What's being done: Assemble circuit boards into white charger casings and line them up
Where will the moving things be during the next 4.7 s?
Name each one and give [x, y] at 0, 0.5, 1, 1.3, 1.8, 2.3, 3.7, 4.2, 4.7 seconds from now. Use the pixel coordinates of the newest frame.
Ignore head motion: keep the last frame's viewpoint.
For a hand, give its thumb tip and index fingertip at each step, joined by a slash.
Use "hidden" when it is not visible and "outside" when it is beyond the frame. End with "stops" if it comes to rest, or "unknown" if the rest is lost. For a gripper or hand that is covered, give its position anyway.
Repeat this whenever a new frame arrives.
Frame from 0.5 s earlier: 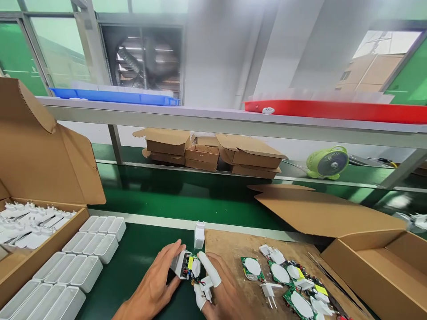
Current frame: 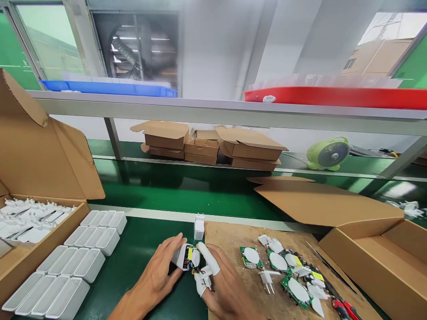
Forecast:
white charger casing: [181, 257] [180, 259] [184, 261] [192, 270] [186, 271] [192, 268] [185, 270] [190, 268] [191, 267]
circuit board with plug cap: [193, 258] [193, 259] [193, 262] [192, 261] [184, 258] [190, 255] [184, 260] hidden hidden
left hand: [178, 263]/[182, 236] [180, 264]/[183, 237] [182, 270]/[185, 240] [183, 273]/[186, 240] [181, 256]/[182, 239] [188, 262]/[204, 256] [171, 250]/[173, 231] [189, 274]/[188, 245] [190, 271]/[192, 242]
right hand: [209, 280]/[197, 246] [209, 283]/[197, 245] [205, 283]/[194, 252] [206, 269]/[196, 254] [206, 280]/[186, 263] unknown

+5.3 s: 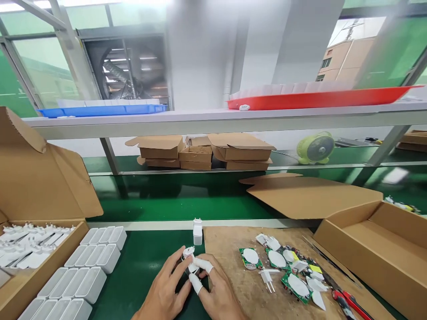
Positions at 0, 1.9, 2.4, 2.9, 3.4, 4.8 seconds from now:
white charger casing: [191, 264] [189, 236] stops
white charger casing: hidden [146, 287] [176, 272] [181, 276] [173, 269] hidden
circuit board with plug cap: hidden [251, 261] [227, 266] [224, 262] [195, 255] [205, 267]
left hand: [186, 276]/[193, 257] [154, 289]/[149, 296] [182, 283]/[179, 286] [181, 292]/[181, 256] [178, 280]/[174, 252] unknown
right hand: [198, 277]/[189, 263] [215, 279]/[205, 254] [237, 267]/[227, 259] [237, 279]/[225, 259] [208, 264]/[200, 245] [202, 284]/[206, 253]

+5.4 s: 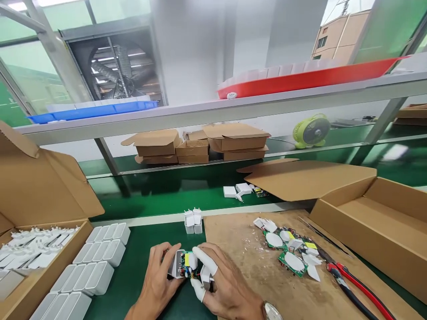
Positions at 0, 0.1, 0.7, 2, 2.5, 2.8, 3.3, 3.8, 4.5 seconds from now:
white charger casing: [176, 264] [177, 264] [178, 267] [190, 272] [186, 272] [187, 275] [187, 275] [187, 266] [186, 265]
circuit board with plug cap: [187, 263] [188, 262] [187, 264] [189, 266] [185, 264] [185, 266] [186, 264] [184, 256] [183, 255]
left hand: [178, 266]/[180, 246] [179, 265]/[180, 246] [180, 265]/[182, 246] [190, 275]/[191, 254] [174, 276]/[179, 258] [183, 247]/[182, 254] [182, 238]/[186, 249] [174, 254]/[181, 241] [176, 256]/[181, 245]
right hand: [204, 279]/[194, 250] [205, 279]/[193, 250] [206, 283]/[191, 254] [192, 284]/[187, 259] [193, 278]/[182, 270] unknown

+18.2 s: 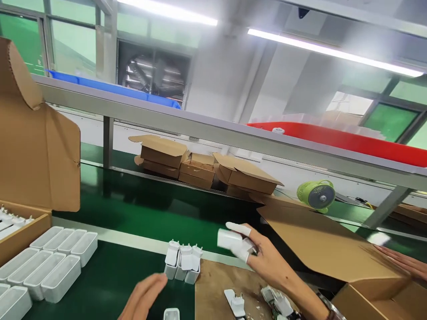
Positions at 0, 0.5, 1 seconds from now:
white charger with plug cap: [230, 241] [135, 271] [138, 261]
right hand: [231, 249]/[223, 231] [173, 254]/[172, 232] [205, 259]/[201, 242]

